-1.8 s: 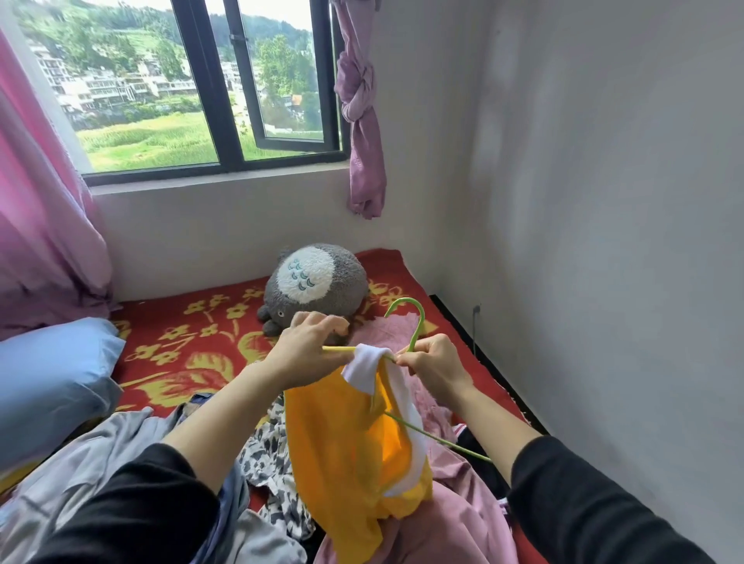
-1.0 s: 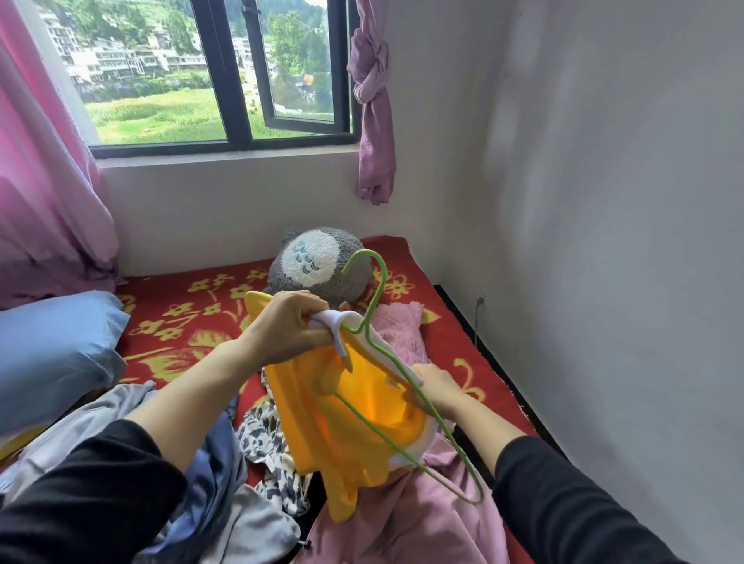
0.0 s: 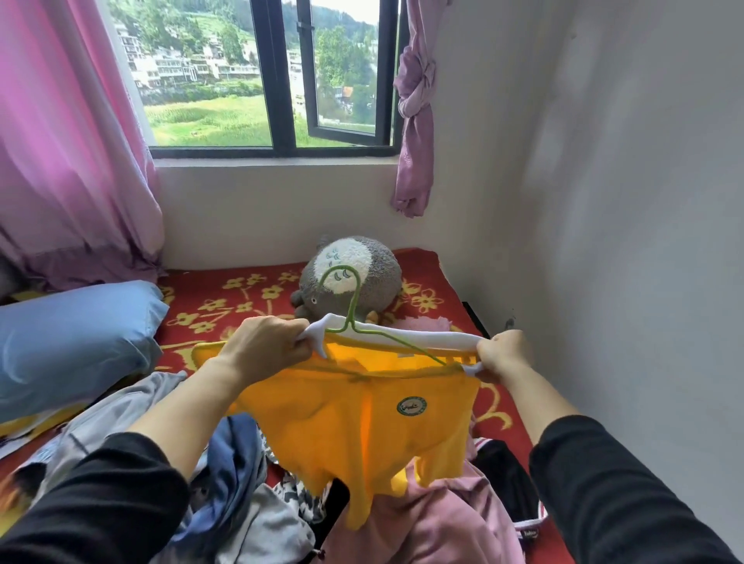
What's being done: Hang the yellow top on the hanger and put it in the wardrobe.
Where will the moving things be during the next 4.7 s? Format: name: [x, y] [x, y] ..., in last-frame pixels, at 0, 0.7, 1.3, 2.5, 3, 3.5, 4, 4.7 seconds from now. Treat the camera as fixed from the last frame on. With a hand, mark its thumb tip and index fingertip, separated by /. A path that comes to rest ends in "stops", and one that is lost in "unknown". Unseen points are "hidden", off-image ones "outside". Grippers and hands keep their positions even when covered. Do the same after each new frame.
yellow polo top: [355, 413] [311, 418] [205, 492] hidden hidden hidden hidden hidden
green hanger: [352, 333] [304, 290] [161, 255] hidden hidden hidden hidden hidden
left hand: [305, 343]/[288, 346] [267, 303]/[252, 332] [2, 330]/[24, 316] unknown
right hand: [486, 353]/[485, 356] [370, 285]/[359, 284] [271, 234]/[265, 246] unknown

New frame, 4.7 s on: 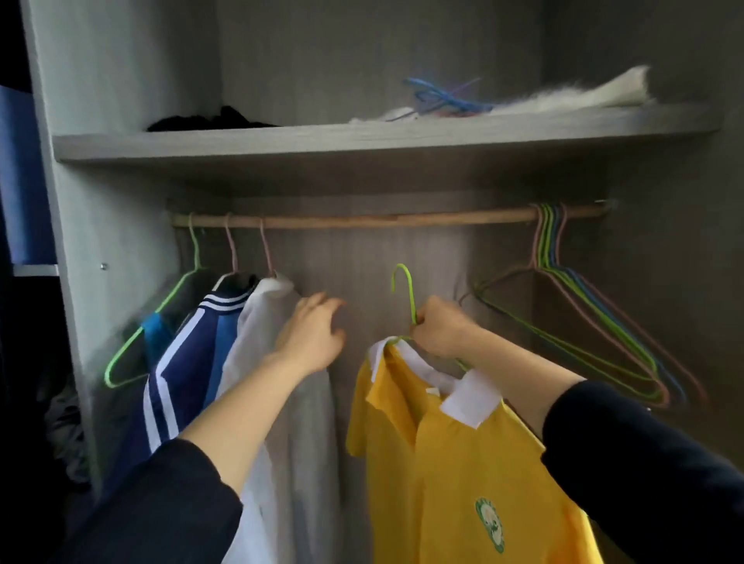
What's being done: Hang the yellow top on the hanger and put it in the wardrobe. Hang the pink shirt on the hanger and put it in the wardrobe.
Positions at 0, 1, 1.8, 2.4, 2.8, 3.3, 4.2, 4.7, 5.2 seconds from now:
yellow polo top: [448, 477] [326, 361] [302, 303] [302, 303] [302, 303] [302, 303] hidden hidden hidden
green hanger: [413, 331] [320, 261] [299, 270] [299, 270] [299, 270] [299, 270] hidden hidden hidden
pink hanger: [552, 291] [552, 291] [552, 291] [530, 279] [525, 273] [477, 292] outside hidden hidden
left hand: [337, 328]/[340, 297] [273, 253]/[293, 212] [399, 229]/[405, 196] [416, 243]/[424, 203] [417, 244]/[425, 205] [419, 248]/[424, 204] outside unknown
right hand: [417, 330]/[424, 338] [311, 256]/[319, 267] [451, 261]/[454, 261] [542, 278]/[536, 258] [524, 258]/[534, 254] [471, 274]/[475, 288] outside unknown

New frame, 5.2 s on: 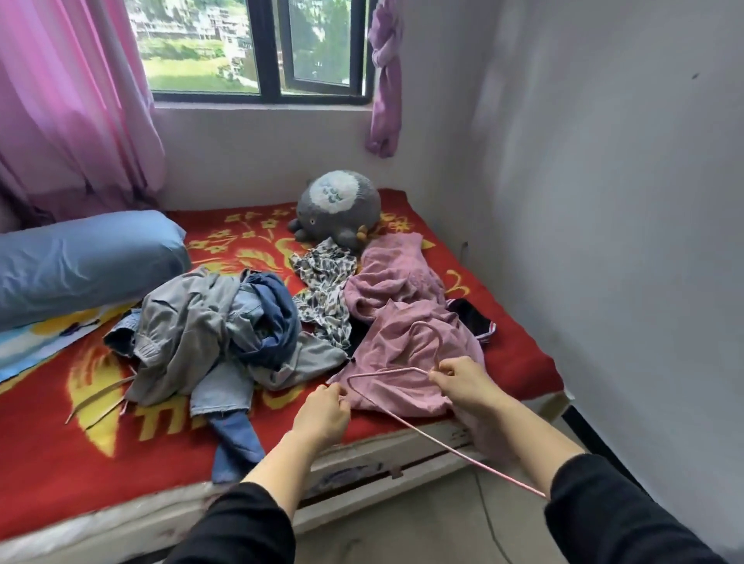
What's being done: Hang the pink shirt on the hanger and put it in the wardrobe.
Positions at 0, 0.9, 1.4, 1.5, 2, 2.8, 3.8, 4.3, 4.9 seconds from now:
pink hanger: [432, 390] [442, 295] [440, 324] [438, 322] [435, 278] [463, 69] [451, 168] [404, 197] [401, 183]
pink button-up shirt: [413, 355] [413, 355] [414, 355] [409, 347] [410, 293] [402, 136] [380, 220] stops
left hand: [341, 399]/[346, 393] [381, 324]/[379, 327] [389, 327]/[386, 331] [393, 318]/[391, 324] [418, 232]/[427, 236] [344, 41]/[347, 55] [344, 162]/[344, 168] [372, 161]/[373, 165] [366, 189]/[368, 184]
right hand: [430, 377]/[440, 391] [448, 293]/[447, 299] [437, 323]/[438, 327] [436, 326]/[433, 325] [411, 273]/[421, 278] [450, 66]/[453, 76] [447, 159]/[443, 161] [402, 188]/[404, 198] [397, 185]/[397, 188]

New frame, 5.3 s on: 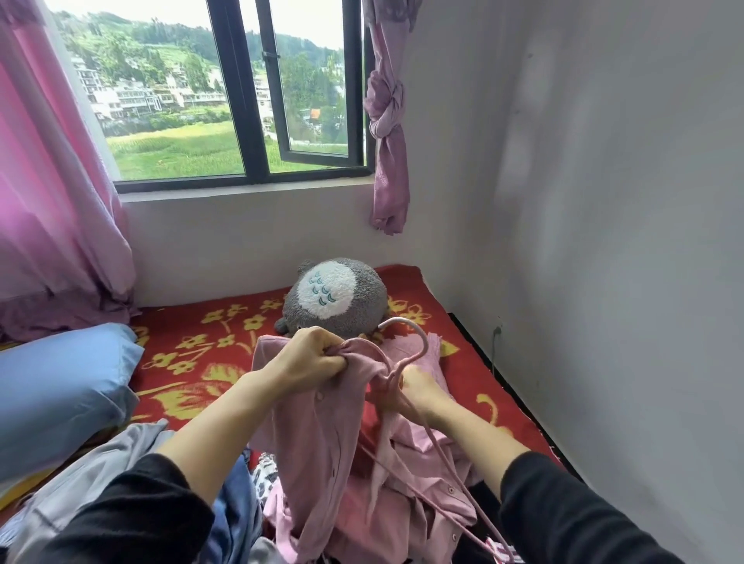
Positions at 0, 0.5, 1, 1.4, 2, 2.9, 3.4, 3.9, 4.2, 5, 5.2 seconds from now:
pink hanger: [392, 384] [340, 347] [342, 323] [347, 314] [297, 272] outside hidden hidden hidden hidden hidden
pink button-up shirt: [355, 459] [361, 430] [350, 429] [354, 434] [331, 396] outside hidden hidden hidden hidden hidden
left hand: [334, 362]/[319, 359] [276, 340]/[263, 344] [281, 330]/[263, 340] [301, 336]/[291, 354] [236, 310]/[219, 324] outside unknown
right hand: [368, 397]/[386, 396] [416, 366]/[430, 375] [482, 351]/[479, 355] [413, 351]/[396, 336] [404, 281]/[406, 295] [164, 307]/[175, 317] unknown

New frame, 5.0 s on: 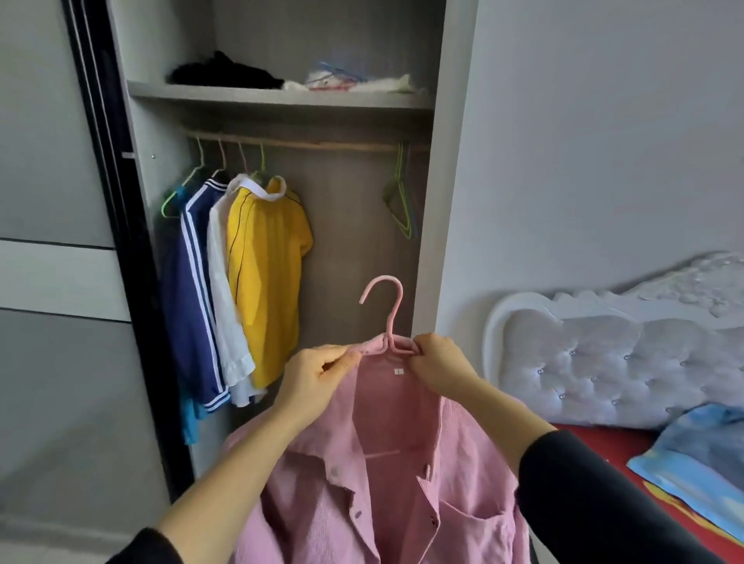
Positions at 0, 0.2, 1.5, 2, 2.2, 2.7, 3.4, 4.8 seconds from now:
pink hanger: [389, 349] [371, 336] [325, 178] [308, 164] [300, 173] [286, 172] stops
pink button-up shirt: [384, 471] [381, 447] [324, 244] [308, 218] [302, 225] [285, 228] [285, 239] [285, 239]
green hanger: [399, 198] [399, 198] [399, 198] [399, 198] [399, 198] [399, 198] [402, 185] [366, 209]
left hand: [355, 354]/[360, 347] [333, 356]/[339, 351] [301, 194]/[300, 177] [281, 166]/[280, 134] [276, 164]/[279, 133] [271, 156]/[279, 131] [318, 168]/[319, 136] [328, 174]/[321, 142]
right hand: [417, 357]/[422, 364] [393, 343]/[408, 355] [331, 178]/[337, 182] [315, 167]/[314, 169] [305, 181]/[304, 181] [289, 169]/[289, 183] [392, 181]/[396, 171] [351, 195]/[355, 205]

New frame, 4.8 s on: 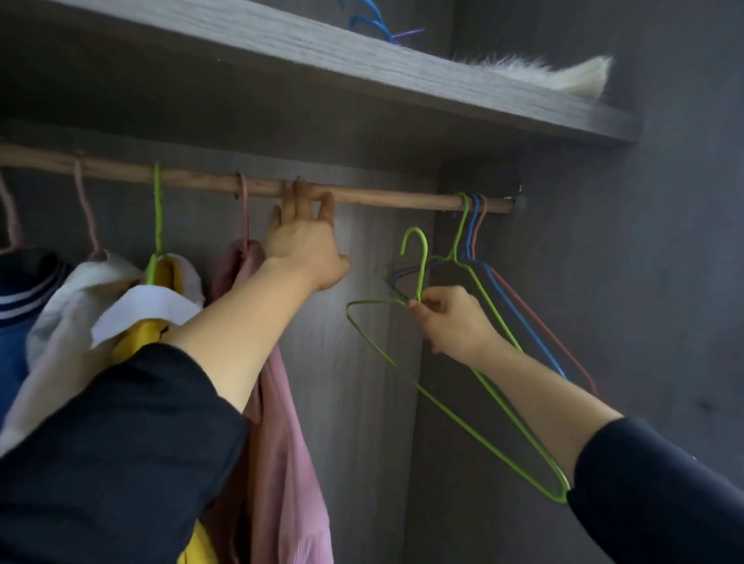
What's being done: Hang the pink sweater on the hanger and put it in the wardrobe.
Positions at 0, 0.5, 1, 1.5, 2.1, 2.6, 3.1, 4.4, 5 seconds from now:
green hanger: [418, 320] [601, 514] hidden hidden hidden hidden hidden hidden hidden
left hand: [345, 256]/[325, 187] [516, 433]/[526, 413] outside unknown
right hand: [412, 300]/[430, 324] [623, 510]/[638, 547] unknown

